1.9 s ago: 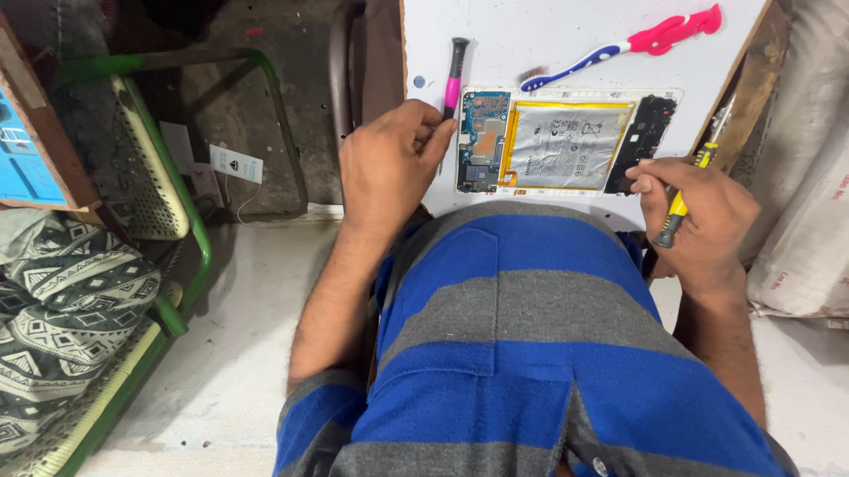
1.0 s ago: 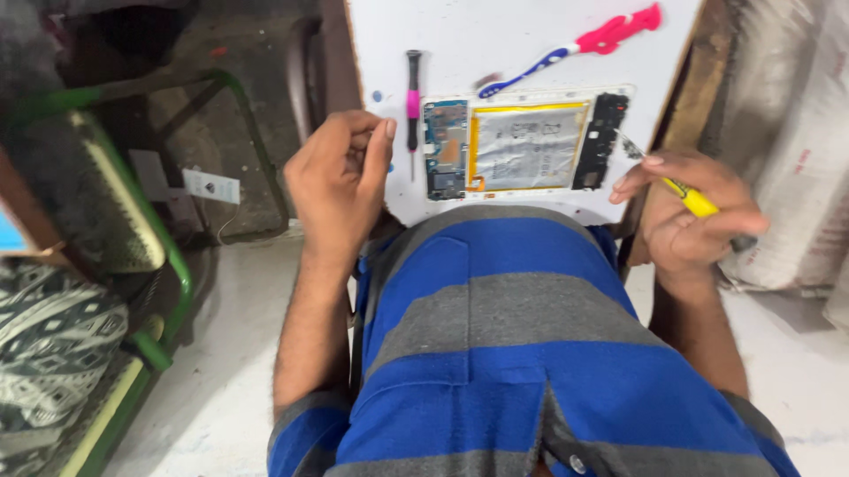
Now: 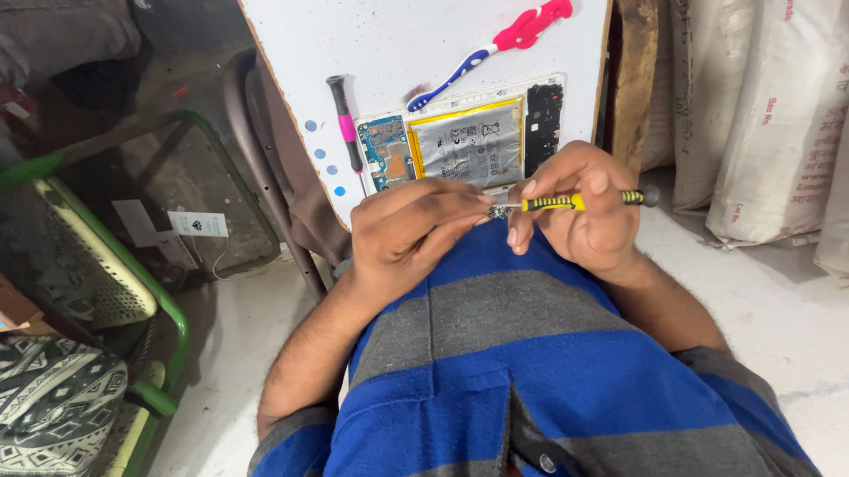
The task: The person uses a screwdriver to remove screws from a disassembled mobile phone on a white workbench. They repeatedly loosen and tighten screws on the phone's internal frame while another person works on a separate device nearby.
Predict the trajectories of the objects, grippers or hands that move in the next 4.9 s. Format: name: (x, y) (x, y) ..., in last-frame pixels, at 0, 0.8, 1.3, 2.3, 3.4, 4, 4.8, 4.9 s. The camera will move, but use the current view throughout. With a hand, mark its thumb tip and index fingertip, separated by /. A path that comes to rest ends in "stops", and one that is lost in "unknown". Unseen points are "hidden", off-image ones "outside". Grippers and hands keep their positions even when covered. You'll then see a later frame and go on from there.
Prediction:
yellow and black screwdriver: (562, 201) (562, 202) (590, 160) (443, 29) (536, 162) (541, 206) (539, 194) (540, 193)
left hand: (479, 218)/(477, 202) (457, 212)/(444, 187) (325, 134)/(315, 133) outside (433, 122)/(416, 96) (443, 160)/(434, 148) (440, 165)/(438, 140) (439, 164)/(439, 139)
right hand: (610, 173)/(538, 191) (597, 177)/(540, 191) (563, 166)/(574, 147) (435, 33)/outside (519, 167)/(524, 131) (528, 205)/(534, 180) (526, 197)/(529, 171) (528, 197)/(530, 171)

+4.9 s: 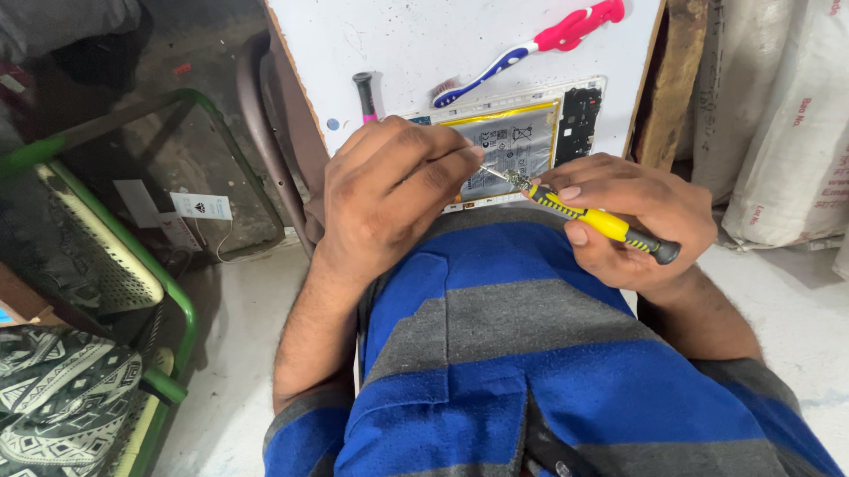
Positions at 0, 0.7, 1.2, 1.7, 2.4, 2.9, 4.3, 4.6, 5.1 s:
yellow and black screwdriver: (584, 215) (597, 200) (607, 195) (603, 193) (608, 181) (685, 140) (631, 120) (627, 120) (608, 119)
left hand: (471, 177)/(476, 153) (499, 170)/(484, 142) (499, 177)/(494, 165) (509, 191)/(493, 156) (500, 184)/(493, 175) (566, 163)/(558, 145) (513, 156)/(542, 100) stops
right hand: (570, 218)/(571, 189) (583, 204)/(579, 182) (598, 201)/(588, 177) (594, 199)/(582, 178) (607, 189)/(616, 146) (666, 152)/(826, 97) (610, 122)/(720, 112) (607, 126)/(713, 128) (590, 124)/(648, 120)

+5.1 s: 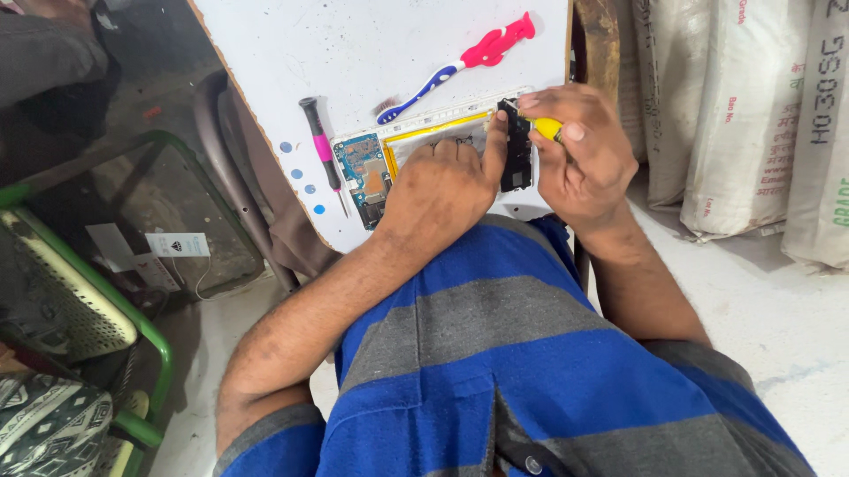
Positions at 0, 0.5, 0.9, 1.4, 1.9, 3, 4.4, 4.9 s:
yellow and black screwdriver: (541, 123) (538, 121) (528, 128) (524, 125) (513, 127) (538, 118) (518, 125) (524, 120)
right hand: (531, 130)/(569, 121) (516, 121)/(566, 111) (502, 122)/(541, 118) (502, 149)/(542, 124) (506, 128)/(522, 123) (534, 127)/(561, 101) (493, 126)/(525, 109) (513, 134)/(539, 99)

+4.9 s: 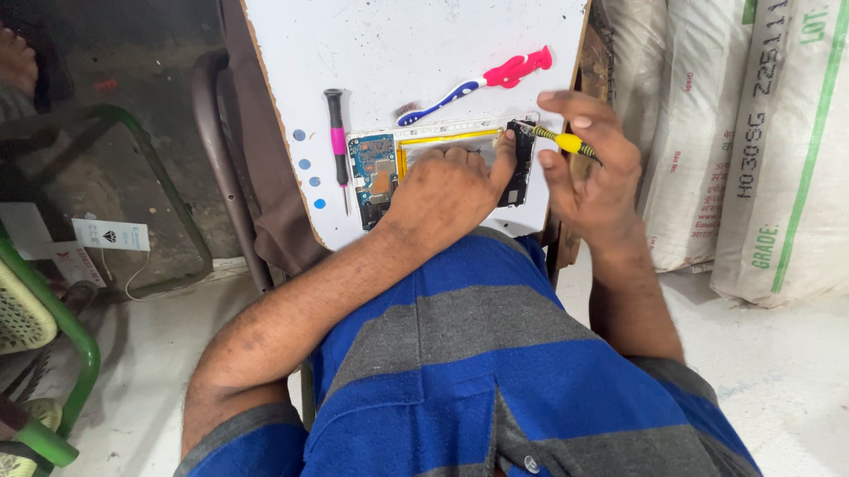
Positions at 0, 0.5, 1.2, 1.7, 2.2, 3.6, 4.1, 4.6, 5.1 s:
yellow and black screwdriver: (558, 139) (555, 140) (551, 141) (545, 136) (568, 100) (584, 112) (577, 102) (584, 87) (583, 109)
left hand: (483, 174)/(501, 135) (480, 174)/(499, 136) (485, 174)/(502, 137) (487, 175)/(502, 134) (512, 168)/(528, 122) (526, 178)/(532, 129) stops
right hand: (542, 151)/(580, 122) (557, 146)/(558, 148) (535, 132)/(558, 127) (561, 172)/(548, 127) (568, 96)/(562, 84) (595, 116)/(597, 79) (579, 115)/(582, 89) (573, 82)/(590, 66) (589, 106)/(589, 71)

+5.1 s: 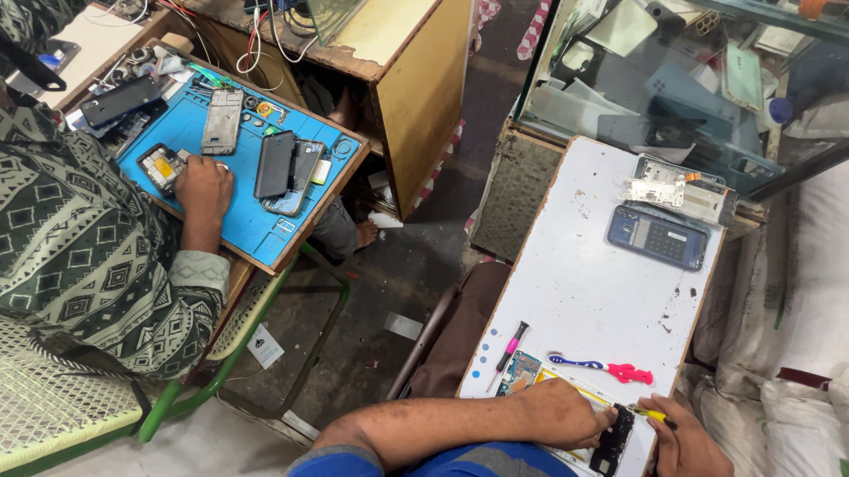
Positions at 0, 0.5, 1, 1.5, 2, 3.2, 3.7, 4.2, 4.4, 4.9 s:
yellow and black screwdriver: (653, 413) (642, 411) (649, 417) (653, 420) hidden (658, 422) (698, 434) (698, 426) (690, 410) (688, 461)
left hand: (596, 442)/(612, 413) (592, 437)/(608, 408) (594, 441)/(607, 409) (592, 440)/(606, 407) (589, 440)/(607, 408) (586, 441)/(604, 407) (579, 437)/(605, 404) (490, 324)/(491, 308) (465, 305)/(464, 295) (469, 310)/(469, 305)
right hand: (656, 414)/(661, 392) (633, 416)/(645, 400) (638, 414)/(648, 408) (637, 413)/(651, 410) (639, 427)/(636, 408) (653, 422)/(659, 410) (705, 435)/(711, 443) (701, 440)/(710, 442) (700, 436)/(703, 423) (695, 473)/(691, 465)

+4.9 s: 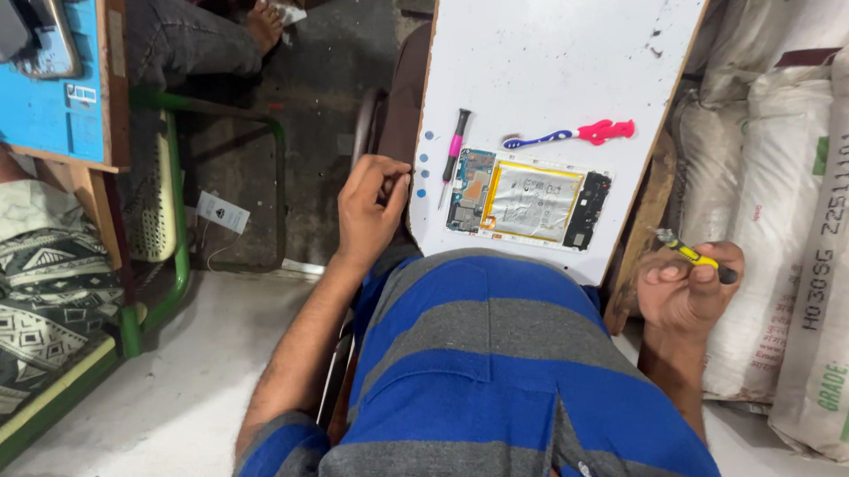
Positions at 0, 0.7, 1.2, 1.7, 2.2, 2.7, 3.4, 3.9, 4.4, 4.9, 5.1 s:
yellow and black screwdriver: (698, 258) (615, 242) (625, 244) (627, 239) (658, 243) (633, 255) (604, 273) (600, 268) (617, 255) (623, 244) (626, 241)
left hand: (407, 177)/(405, 171) (421, 232)/(431, 222) (434, 249)/(429, 245) (499, 235)/(488, 230) (490, 188)/(467, 176) (459, 188)/(434, 163) (471, 206)/(445, 203) (482, 214)/(450, 213) (511, 232)/(475, 233) (530, 243)/(503, 235) (536, 249)/(513, 239)
right hand: (706, 271)/(701, 260) (637, 245)/(620, 241) (646, 244)/(630, 241) (651, 238)/(635, 239) (692, 258)/(672, 241) (648, 278)/(647, 250) (599, 290)/(606, 263) (601, 285)/(610, 262) (621, 265)/(622, 254) (633, 252)/(632, 242) (635, 244)/(667, 229)

